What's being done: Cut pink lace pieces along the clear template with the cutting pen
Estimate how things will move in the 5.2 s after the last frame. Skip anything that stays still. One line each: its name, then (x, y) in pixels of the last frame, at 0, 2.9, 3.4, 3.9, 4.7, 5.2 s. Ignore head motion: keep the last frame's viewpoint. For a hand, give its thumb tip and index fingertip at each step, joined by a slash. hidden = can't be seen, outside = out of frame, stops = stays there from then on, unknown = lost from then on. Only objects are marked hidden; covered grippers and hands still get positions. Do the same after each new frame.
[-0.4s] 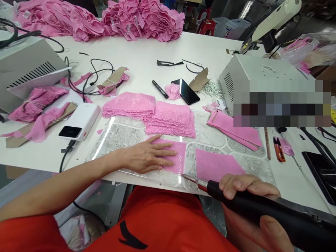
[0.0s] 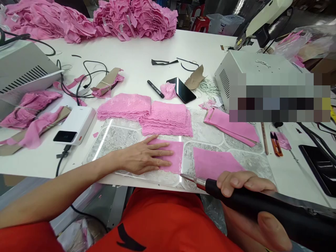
black cutting pen: (268, 207) hidden hidden hidden (142, 165) (139, 165)
left hand: (158, 169)/(172, 166) (138, 155)/(136, 155) (137, 153)/(134, 155) (134, 151)/(131, 152) (135, 156)/(130, 152) (135, 156)/(131, 151)

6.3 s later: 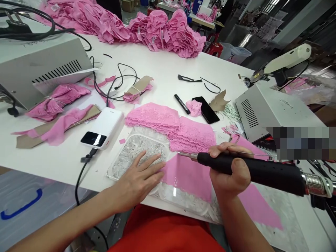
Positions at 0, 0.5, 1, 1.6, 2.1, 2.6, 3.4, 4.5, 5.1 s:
black cutting pen: (257, 170) (256, 171) outside (324, 199) outside outside outside outside (323, 198)
left hand: (157, 179)/(164, 176) (151, 181)/(160, 180) (176, 188)/(187, 187) (170, 182)/(181, 181) (160, 183)/(173, 181) (160, 185)/(173, 182) (161, 187)/(172, 181) (158, 185)/(170, 180) (156, 185)/(169, 179)
right hand: (233, 159)/(231, 151) (236, 159)/(233, 152) (306, 191)/(297, 177) (294, 185)/(288, 174) (314, 197)/(303, 183) (328, 225)/(308, 204) (325, 215)/(310, 198) (308, 201)/(299, 187) (294, 186)/(286, 173)

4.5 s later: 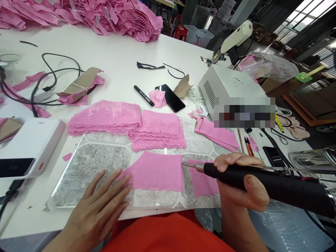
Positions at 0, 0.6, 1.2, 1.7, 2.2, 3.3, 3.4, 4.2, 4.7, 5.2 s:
black cutting pen: (265, 183) (253, 173) (241, 167) (226, 164) (217, 163) (186, 166) (187, 164) (177, 173) (166, 183) (156, 189)
left hand: (120, 199)/(133, 189) (115, 201)/(129, 189) (115, 202)/(127, 190) (115, 202)/(125, 191) (115, 204)/(124, 191) (113, 211)/(119, 197) (114, 212)/(119, 198) (113, 217)/(119, 201) (114, 220)/(120, 203) (113, 220)/(120, 203)
right hand: (246, 176)/(239, 164) (233, 167)/(227, 156) (220, 160)/(215, 154) (204, 157)/(199, 148) (196, 156)/(191, 149) (172, 157)/(167, 151) (171, 156)/(167, 151) (159, 167)/(157, 161) (151, 177)/(147, 168) (137, 181)/(136, 175)

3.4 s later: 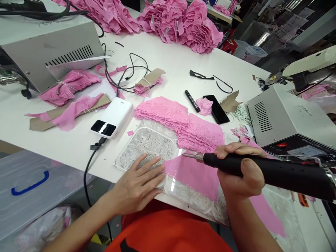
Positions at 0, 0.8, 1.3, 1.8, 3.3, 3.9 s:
black cutting pen: (265, 171) (261, 175) (253, 178) (244, 179) outside outside
left hand: (159, 187)/(167, 177) (157, 191)/(166, 180) (157, 194)/(166, 182) (156, 194)/(166, 182) unknown
right hand: (242, 159)/(238, 153) (235, 164)/(229, 158) (231, 168)/(224, 160) (219, 168)/(215, 162) outside outside/(333, 198)

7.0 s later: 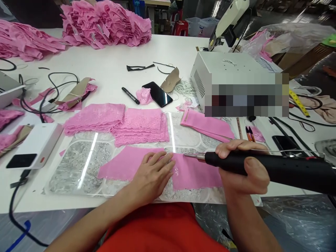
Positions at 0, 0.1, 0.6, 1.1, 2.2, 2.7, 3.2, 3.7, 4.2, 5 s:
black cutting pen: (273, 168) (272, 166) (271, 164) (299, 171) (319, 173) outside outside outside outside outside
right hand: (246, 159)/(241, 150) (243, 158)/(239, 149) (247, 155)/(244, 148) (269, 159)/(264, 152) (288, 161)/(282, 153) (313, 171)/(304, 162) (303, 172)/(296, 162) (305, 171)/(300, 163) (324, 187)/(320, 176) outside

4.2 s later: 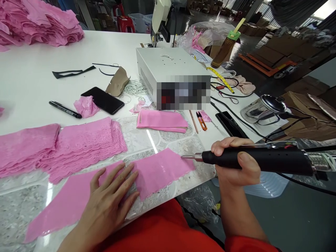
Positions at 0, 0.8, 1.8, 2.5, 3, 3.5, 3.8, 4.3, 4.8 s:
black cutting pen: (260, 159) (283, 170) hidden (215, 174) (215, 174) (215, 174) (215, 174) (215, 174) hidden
pink lace piece: (162, 169) (162, 169) (162, 169) (149, 175) (105, 195) (97, 198) (95, 200) (94, 199) (80, 204)
pink lace piece: (74, 200) (74, 200) (74, 200) (74, 200) hidden hidden hidden hidden (75, 210)
left hand: (133, 189)/(139, 172) (133, 190)/(139, 172) (175, 193)/(174, 189) (142, 157)/(147, 151) (46, 220)/(57, 204) (35, 237)/(47, 220) outside/(38, 231) outside/(40, 243) outside/(8, 224)
right hand: (237, 154)/(233, 147) (259, 163)/(251, 154) unknown

